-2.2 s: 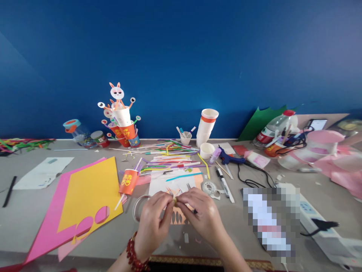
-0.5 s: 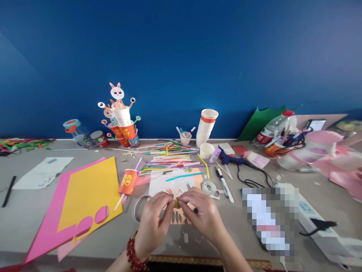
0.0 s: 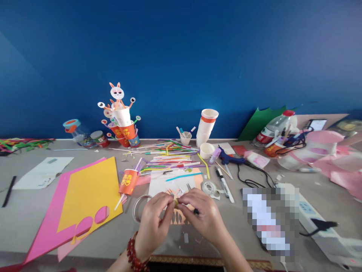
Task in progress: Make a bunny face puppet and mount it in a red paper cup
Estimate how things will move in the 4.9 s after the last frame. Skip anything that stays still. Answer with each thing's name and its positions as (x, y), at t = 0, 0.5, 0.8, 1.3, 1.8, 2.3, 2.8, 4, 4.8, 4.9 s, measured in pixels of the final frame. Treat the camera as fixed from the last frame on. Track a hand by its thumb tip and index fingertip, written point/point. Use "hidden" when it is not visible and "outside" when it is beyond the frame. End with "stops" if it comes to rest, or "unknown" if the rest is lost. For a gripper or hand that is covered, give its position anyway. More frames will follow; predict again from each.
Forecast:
paper bunny face with yellow back: (176, 202) (176, 203) (176, 203) (176, 203) (176, 204) (177, 204) (177, 198) (175, 191) stops
left hand: (173, 202)/(177, 207) (174, 203)/(177, 208) (173, 203)/(177, 207) (173, 204)/(177, 208) (174, 203)/(178, 208) (174, 203)/(177, 209) (174, 196)/(176, 203) (173, 188)/(174, 194) stops
right hand: (180, 203)/(177, 205) (181, 203)/(178, 206) (181, 202)/(178, 206) (180, 203)/(178, 207) (181, 203)/(178, 207) (182, 203)/(179, 207) (182, 196)/(178, 201) (179, 188)/(178, 193) stops

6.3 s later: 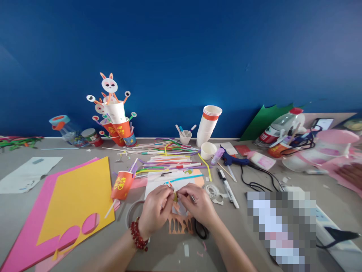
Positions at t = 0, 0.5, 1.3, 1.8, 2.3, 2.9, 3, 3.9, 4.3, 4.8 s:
paper bunny face with yellow back: (175, 196) (175, 194) (174, 192) (174, 192) (176, 194) (178, 193) (180, 191) (175, 189) (173, 193) (173, 195)
right hand: (181, 195)/(178, 199) (180, 193)/(177, 197) (187, 189)/(186, 185) (181, 196)/(184, 199) (180, 195)/(183, 198) (182, 191)/(186, 198) (183, 189)/(187, 197) (180, 193)/(176, 194) (179, 196)/(176, 198) (180, 196)/(176, 200)

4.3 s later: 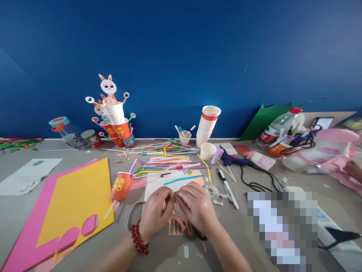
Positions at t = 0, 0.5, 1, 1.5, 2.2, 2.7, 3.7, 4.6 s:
paper bunny face with yellow back: (173, 194) (173, 195) (173, 197) (173, 197) (174, 197) (175, 195) (178, 207) (175, 192)
left hand: (172, 197)/(174, 203) (173, 197)/(173, 204) (173, 198)/(172, 206) (173, 198)/(172, 207) (174, 198)/(172, 206) (171, 196)/(172, 201) (176, 207)/(181, 208) (172, 187)/(173, 191)
right hand: (179, 196)/(175, 199) (179, 197)/(175, 201) (179, 197)/(176, 202) (179, 197)/(176, 202) (180, 196)/(178, 202) (186, 191)/(186, 196) (183, 200)/(180, 196) (181, 190)/(183, 194)

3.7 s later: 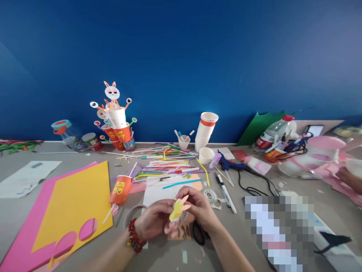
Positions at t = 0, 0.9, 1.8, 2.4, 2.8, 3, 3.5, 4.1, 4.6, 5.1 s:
paper bunny face with yellow back: (177, 210) (174, 195) (178, 189) (179, 189) (178, 191) (178, 193) (197, 184) (183, 187) stops
red paper cup with purple straws: (121, 190) (121, 190) (121, 190) (121, 190) (122, 193) (121, 191) (172, 241) (179, 232) (176, 233) (183, 229)
left hand: (175, 211)/(180, 212) (171, 191)/(172, 195) (167, 190)/(166, 192) (127, 167)/(126, 166) (137, 170)/(131, 170) (136, 166)/(131, 166) (174, 190)/(169, 189) (182, 191)/(182, 193) (181, 196)/(182, 195) (181, 197)/(183, 192)
right hand: (182, 204)/(179, 200) (180, 194)/(182, 198) (186, 189)/(188, 194) (186, 189)/(188, 193) (185, 189)/(187, 193) (185, 191)/(188, 194) (202, 182)/(204, 187) (189, 184)/(192, 189) (185, 183)/(190, 187) (185, 183)/(190, 188)

